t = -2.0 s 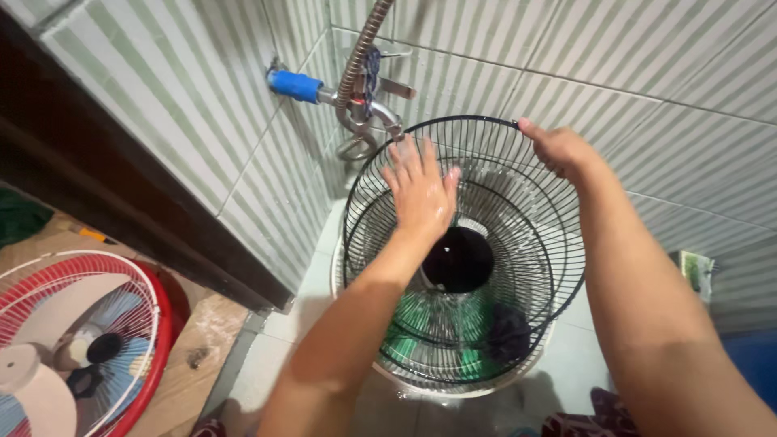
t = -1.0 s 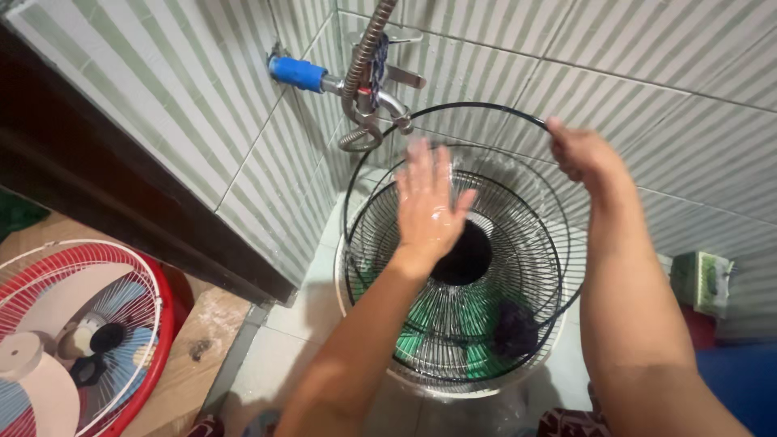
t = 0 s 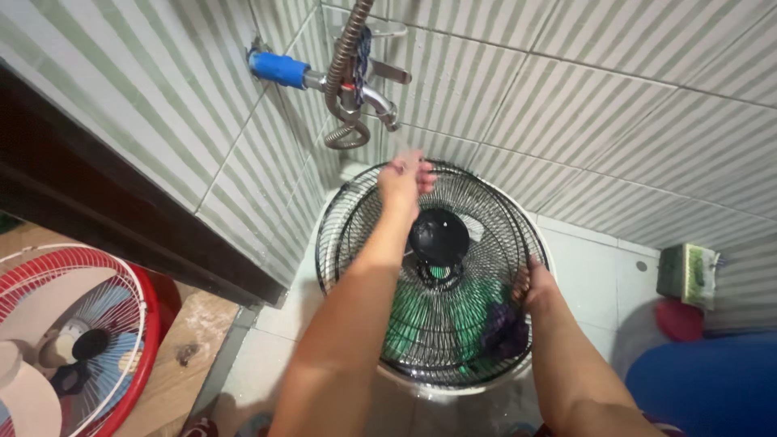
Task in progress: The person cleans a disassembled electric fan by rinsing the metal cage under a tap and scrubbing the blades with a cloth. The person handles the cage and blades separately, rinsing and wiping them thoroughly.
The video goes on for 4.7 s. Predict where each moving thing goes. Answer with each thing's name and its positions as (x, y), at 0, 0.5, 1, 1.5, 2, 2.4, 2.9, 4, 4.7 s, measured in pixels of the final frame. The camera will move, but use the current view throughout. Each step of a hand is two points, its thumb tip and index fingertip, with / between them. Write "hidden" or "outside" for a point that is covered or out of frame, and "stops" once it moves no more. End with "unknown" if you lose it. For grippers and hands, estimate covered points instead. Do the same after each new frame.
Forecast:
black wire fan cage with solid round hub: (431, 252) (417, 251) (425, 254) (433, 249) (436, 246) (442, 239) (437, 244) (477, 234) (480, 234)
left hand: (413, 155)/(419, 155) (388, 175)/(402, 179) (309, 246)/(312, 260) (310, 223)/(320, 241) (314, 213)/(327, 231) (329, 198)/(343, 218) (312, 202)/(326, 229) (403, 128)/(401, 138) (397, 132)/(392, 158)
right hand: (531, 252)/(530, 273) (517, 197)/(517, 198) (392, 153)/(396, 147) (327, 270)/(341, 225) (342, 225)/(367, 180) (355, 166)/(382, 138) (380, 145)/(381, 135) (490, 97)/(520, 128) (493, 94)/(529, 124)

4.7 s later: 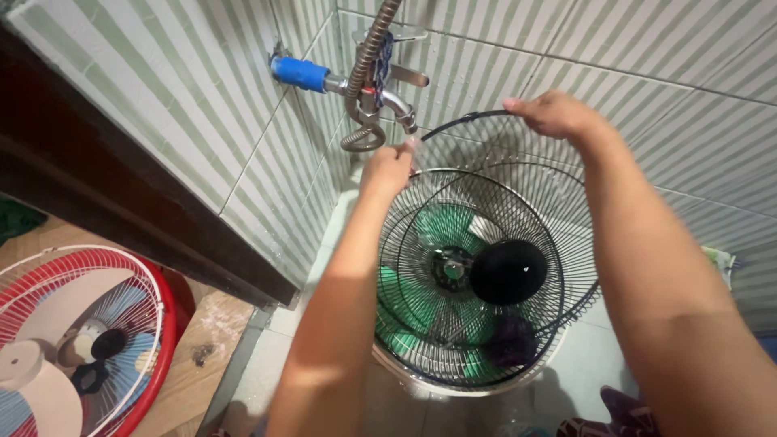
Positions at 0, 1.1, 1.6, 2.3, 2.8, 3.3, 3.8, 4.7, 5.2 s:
black wire fan cage with solid round hub: (495, 240) (442, 262) (441, 266) (440, 261) (448, 255) (458, 246) (463, 244) (469, 242) (461, 244)
left hand: (412, 141)/(407, 166) (423, 148)/(432, 153) (493, 270)/(484, 231) (375, 215)/(351, 207) (331, 215)/(334, 232) (353, 201)/(360, 211) (367, 191)/(374, 207) (354, 204)/(360, 224) (346, 207)/(355, 221)
right hand: (506, 103)/(541, 132) (547, 248)/(549, 275) (543, 252)/(546, 274) (539, 252)/(542, 272) (420, 208)/(445, 188) (351, 192)/(388, 143) (389, 166)/(392, 165) (384, 153)/(391, 157) (379, 163)/(384, 163)

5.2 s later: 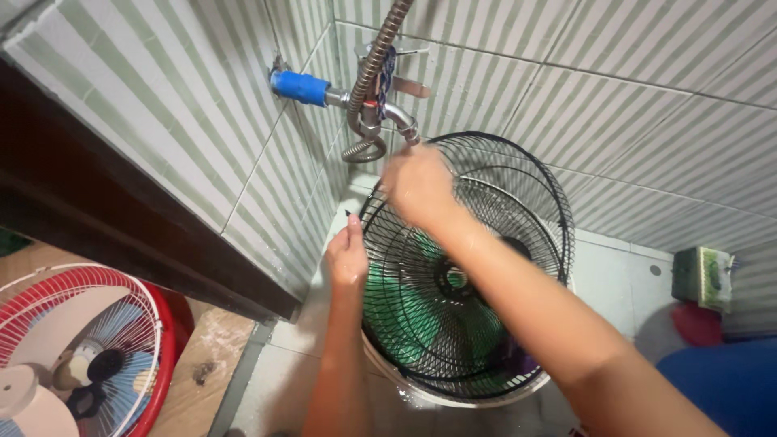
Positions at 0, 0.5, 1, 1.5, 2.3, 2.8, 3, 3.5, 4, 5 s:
black wire fan cage with solid round hub: (470, 255) (457, 264) (443, 267) (455, 265) (425, 249) (430, 251) (466, 241) (503, 244) (602, 251) (437, 294)
left hand: (352, 218)/(360, 231) (340, 226)/(348, 241) (334, 225)/(335, 241) (363, 203)/(349, 213) (472, 245)/(469, 235) (481, 275)/(463, 225) (376, 196)/(339, 189) (367, 211)/(379, 237) (396, 217)/(431, 231) (362, 225)/(349, 206)
right hand: (388, 174)/(392, 174) (363, 258)/(390, 203) (519, 231)/(541, 243) (561, 265)/(561, 293) (537, 275)/(530, 301) (544, 278)/(536, 303) (576, 267)/(564, 294) (629, 260)/(613, 274) outside/(770, 253) (510, 220)/(503, 226)

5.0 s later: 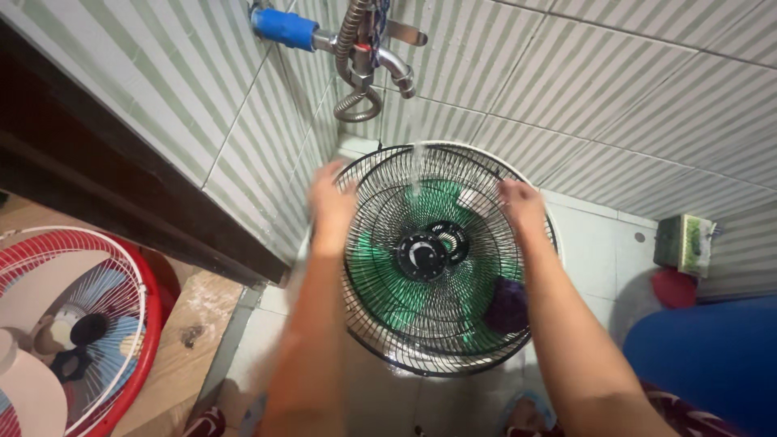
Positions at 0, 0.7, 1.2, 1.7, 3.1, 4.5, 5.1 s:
black wire fan cage with solid round hub: (431, 257) (435, 254) (433, 244) (444, 198) (434, 207) (446, 223) (440, 263)
left hand: (355, 186)/(341, 165) (345, 172)/(328, 171) (331, 210)/(326, 229) (310, 196)/(322, 205) (448, 219)/(426, 179) (330, 186)/(334, 197) (327, 210)/(328, 219)
right hand: (508, 183)/(500, 189) (398, 138)/(392, 142) (419, 143)/(408, 148) (481, 154)/(466, 162) (548, 202)/(530, 212) (560, 195)/(545, 207) (424, 172)/(409, 166)

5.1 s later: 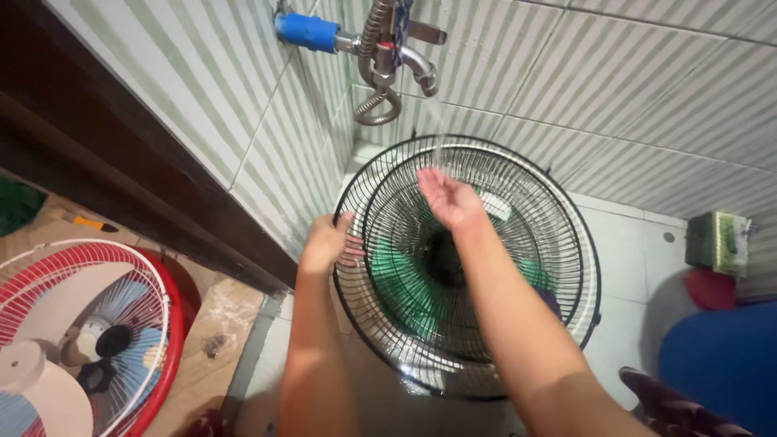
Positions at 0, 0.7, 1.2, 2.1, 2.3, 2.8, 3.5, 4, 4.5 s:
black wire fan cage with solid round hub: (464, 265) (493, 232) (487, 214) (465, 219) (474, 216) (499, 212) (459, 205) (459, 183) (514, 195)
left hand: (350, 213)/(351, 223) (362, 196)/(370, 199) (371, 187)/(374, 191) (343, 193)/(351, 204) (350, 191)/(356, 197) (401, 142)/(391, 125) (448, 136)/(458, 145) (424, 301)/(435, 246) (401, 282)/(430, 259)
right hand: (445, 175)/(429, 169) (398, 177)/(441, 141) (396, 163)/(440, 134) (546, 173)/(566, 158) (588, 167)/(614, 159) (613, 209)/(594, 214) (571, 217)/(552, 223) (566, 213)/(546, 216) (650, 183)/(629, 190)

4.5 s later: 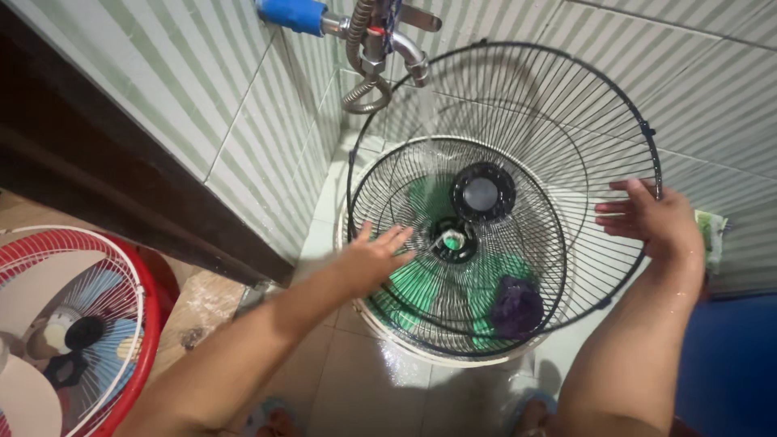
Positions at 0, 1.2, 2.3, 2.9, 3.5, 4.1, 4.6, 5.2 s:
black wire fan cage with solid round hub: (498, 191) (549, 192) (438, 236) (434, 234) (436, 233) (449, 230) (446, 237) (441, 237)
left hand: (381, 279)/(411, 255) (428, 140)/(425, 168) (414, 176)/(379, 154) (432, 131)/(445, 131) (316, 209)/(317, 223) (320, 222)/(333, 235) (317, 208)/(331, 227) (316, 149)/(318, 179)
right hand: (633, 181)/(613, 188) (622, 202)/(602, 213) (549, 229)/(548, 247) (536, 232)/(535, 249) (535, 194)/(548, 207) (368, 193)/(407, 160) (436, 110)/(439, 91) (460, 34)/(433, 7)

